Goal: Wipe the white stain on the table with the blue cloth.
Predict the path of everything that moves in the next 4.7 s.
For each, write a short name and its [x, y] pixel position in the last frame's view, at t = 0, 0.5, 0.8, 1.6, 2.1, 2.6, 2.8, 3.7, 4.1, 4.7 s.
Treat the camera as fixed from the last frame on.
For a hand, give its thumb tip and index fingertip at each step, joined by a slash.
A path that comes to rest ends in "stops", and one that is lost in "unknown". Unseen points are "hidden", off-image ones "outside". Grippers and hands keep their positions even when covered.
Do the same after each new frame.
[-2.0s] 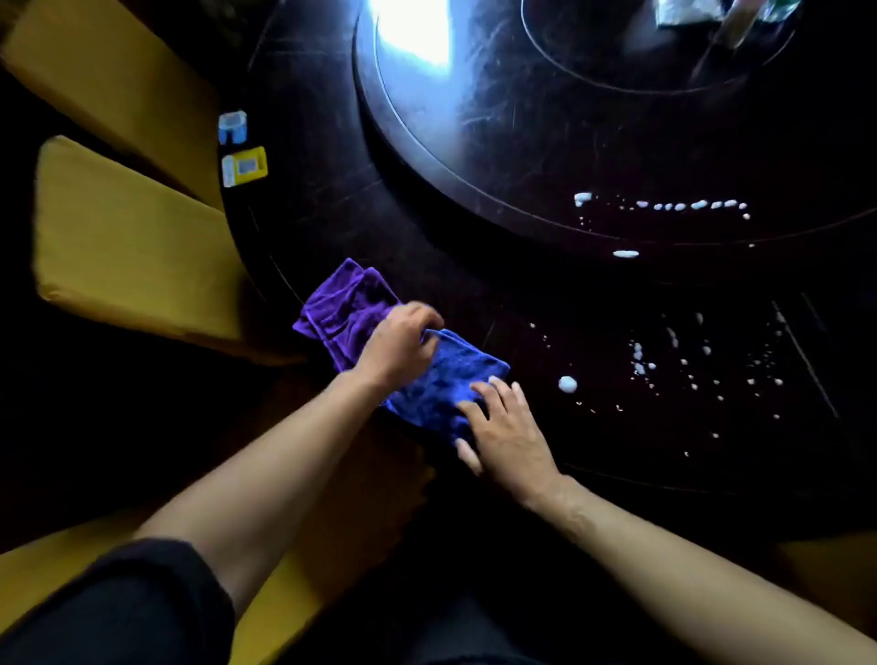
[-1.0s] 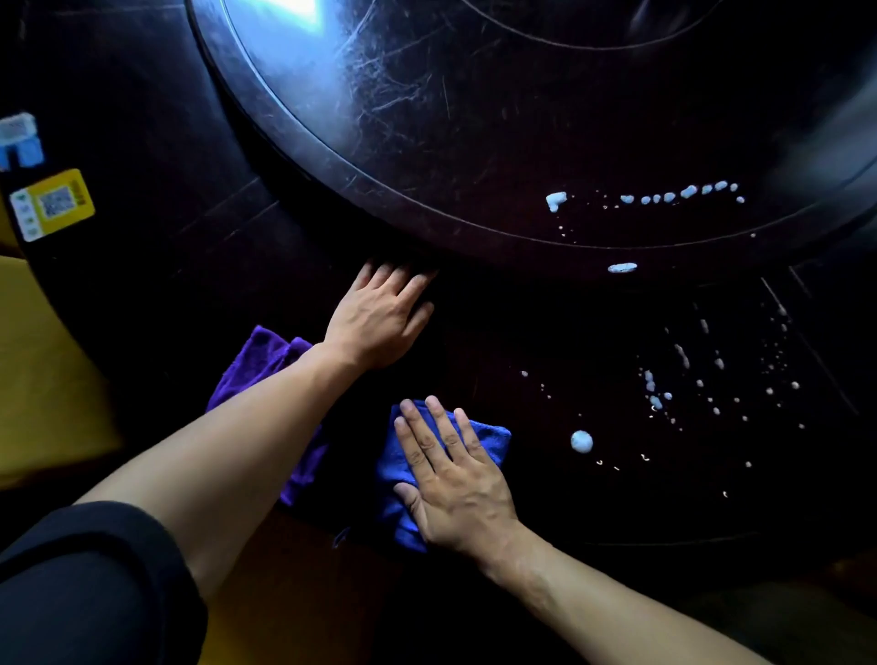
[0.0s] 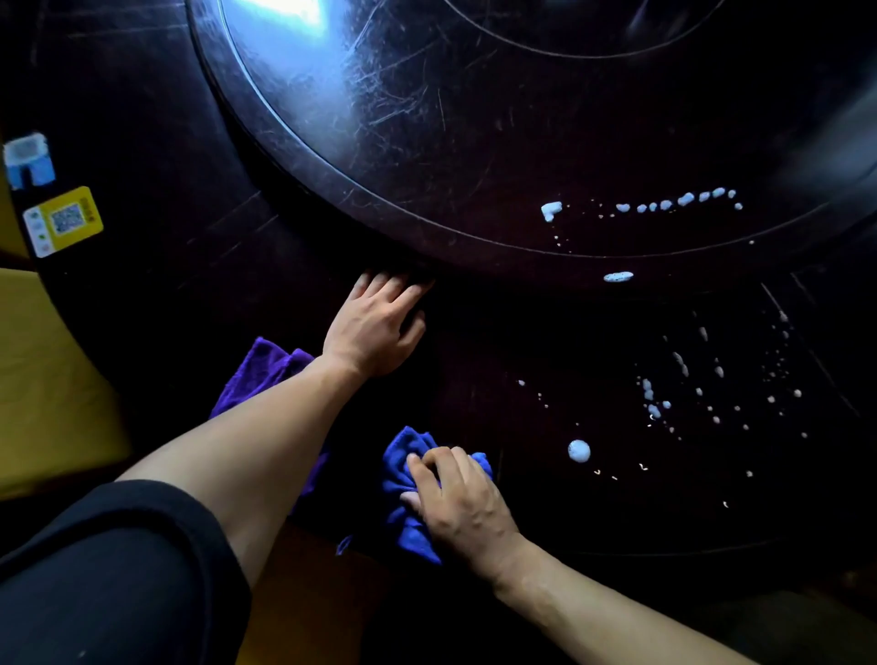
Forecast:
blue cloth: [425, 487] [553, 347] [516, 351] [416, 389] [509, 544] [650, 383] [666, 391] [850, 298] [780, 298] [792, 319]
left hand: [418, 315]/[422, 280] [418, 316]/[415, 288] [418, 317]/[413, 290] [418, 318]/[421, 283] [419, 316]/[421, 283] [421, 316]/[415, 292] [426, 308]/[412, 306] [538, 345]/[527, 314] stops
right hand: [403, 483]/[422, 452] [556, 339]/[567, 320] [507, 365]/[524, 339] [432, 420]/[406, 387] [536, 539]/[493, 540] [654, 373]/[654, 340] [683, 380]/[686, 349] [867, 296]/[872, 284] [769, 320]/[770, 308] [800, 336]/[800, 316]

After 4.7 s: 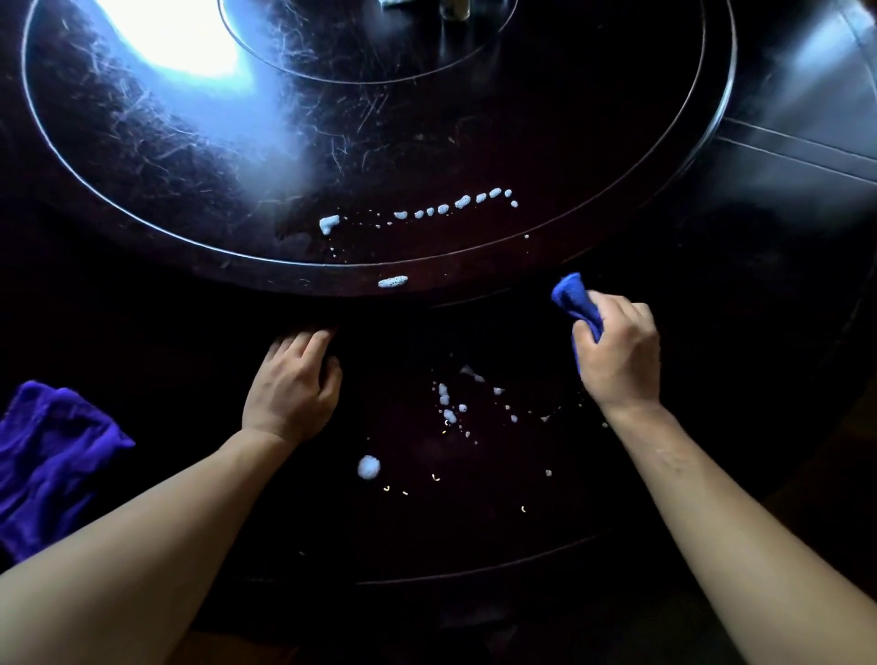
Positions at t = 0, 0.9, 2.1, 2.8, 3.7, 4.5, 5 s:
blue cloth: [578, 307] [599, 318] [649, 399] [540, 460] [472, 409] [387, 477] [328, 462]
left hand: [333, 361]/[328, 335] [335, 362]/[327, 339] [334, 363]/[325, 340] [334, 364]/[326, 338] [332, 363]/[325, 339] [324, 360]/[331, 332] [285, 363]/[315, 328]
right hand: [586, 323]/[586, 304] [607, 310]/[604, 294] [654, 405]/[662, 389] [561, 450]/[566, 450] [486, 417]/[474, 387] [415, 478]/[394, 464] [350, 479]/[330, 462]

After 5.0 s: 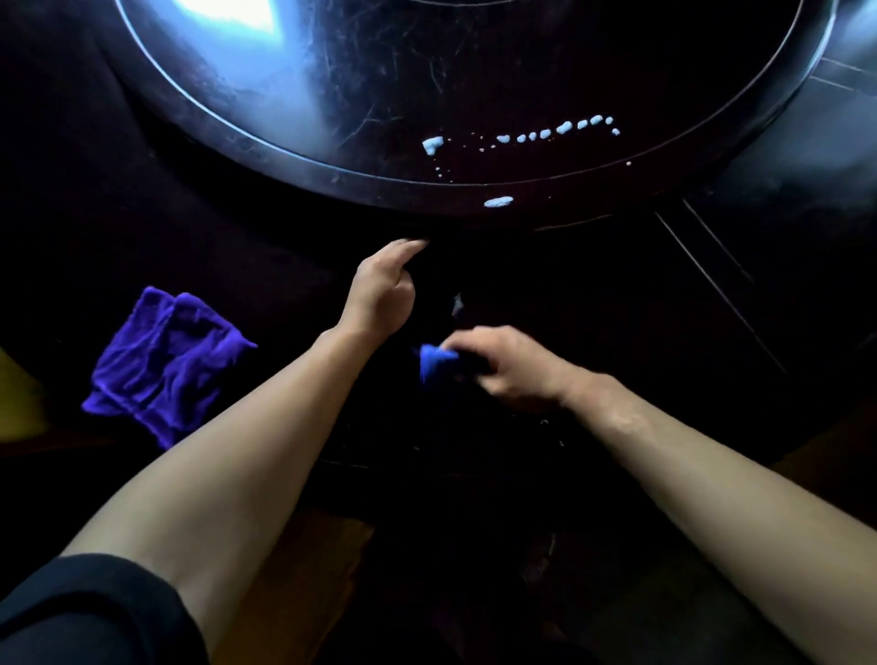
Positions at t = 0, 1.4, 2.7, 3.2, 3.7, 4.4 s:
blue cloth: [443, 366] [435, 422] [531, 396] [585, 454] [492, 484] [525, 479]
left hand: [393, 278]/[417, 248] [336, 375]/[341, 352] [338, 375]/[342, 355] stops
right hand: [464, 381]/[444, 366] [455, 407]/[444, 400] [562, 397]/[546, 399] [621, 462]/[595, 451] [516, 496]/[496, 484] [549, 490]/[544, 494]

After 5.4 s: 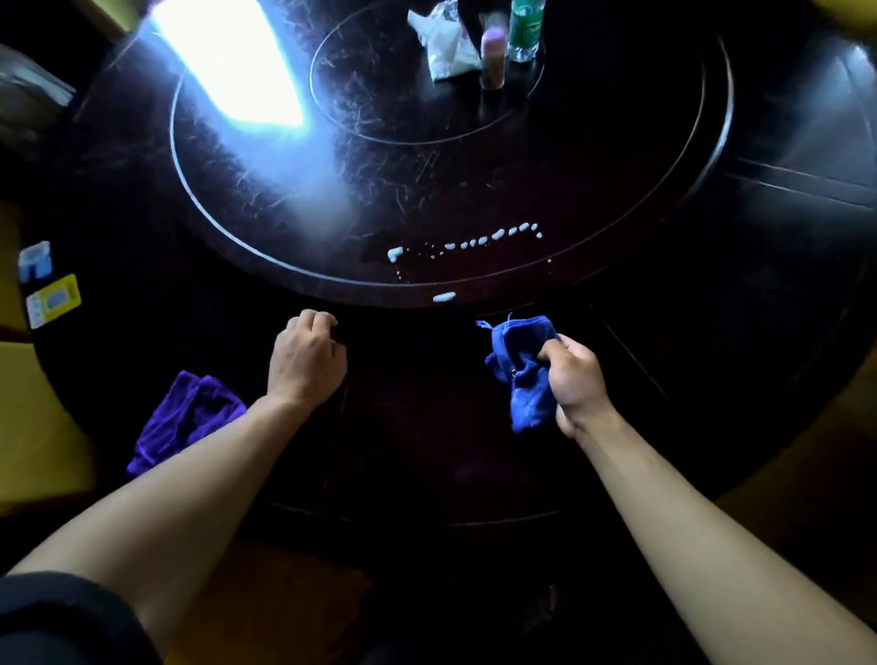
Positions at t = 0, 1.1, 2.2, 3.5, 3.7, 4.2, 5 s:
blue cloth: [523, 367] [526, 217] [438, 276] [490, 213] [441, 241] [427, 257] [468, 189]
left hand: [329, 342]/[328, 323] [347, 227]/[345, 209] [341, 227]/[340, 208] [341, 228]/[338, 208] [339, 228]/[336, 207] [344, 226]/[342, 209] [349, 227]/[345, 210]
right hand: [539, 353]/[526, 346] [539, 206]/[538, 218] [448, 272]/[445, 276] [505, 204]/[504, 190] [459, 237]/[452, 224] [454, 239]/[440, 225] [476, 177]/[468, 168]

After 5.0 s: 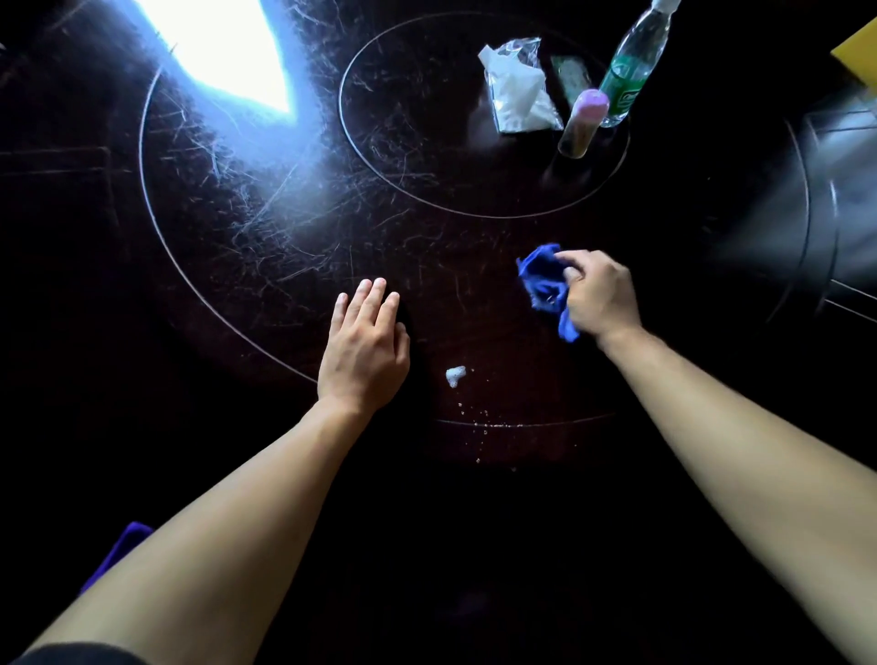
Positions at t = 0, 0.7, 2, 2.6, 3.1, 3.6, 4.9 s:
blue cloth: [550, 288] [496, 456] [596, 353] [595, 338] [533, 336] [454, 484] [634, 382]
right hand: [564, 276]/[551, 261] [528, 422]/[487, 435] [627, 343]/[619, 323] [576, 352]/[620, 338] [531, 361]/[534, 341] [478, 504]/[462, 489] [642, 387]/[646, 368]

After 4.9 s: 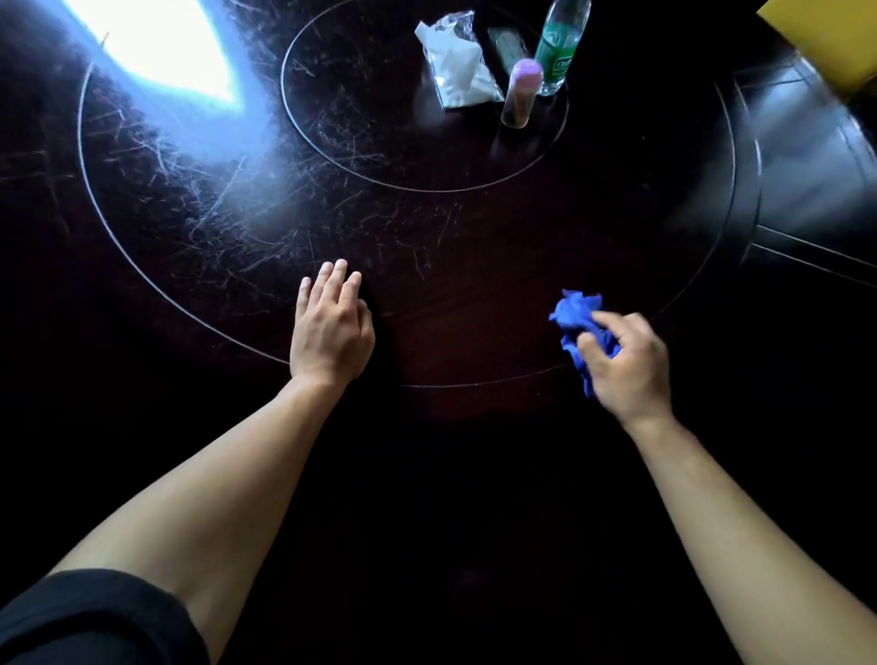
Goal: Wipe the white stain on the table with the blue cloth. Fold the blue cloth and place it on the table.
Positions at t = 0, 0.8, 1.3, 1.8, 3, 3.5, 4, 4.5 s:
blue cloth: [580, 332] [445, 406] [465, 563] outside outside outside outside outside
left hand: [356, 302]/[351, 275] [345, 341]/[343, 304] [418, 561]/[444, 572] outside outside outside outside outside
right hand: [586, 335]/[589, 318] [441, 424]/[445, 398] [470, 603]/[470, 558] outside outside outside outside outside

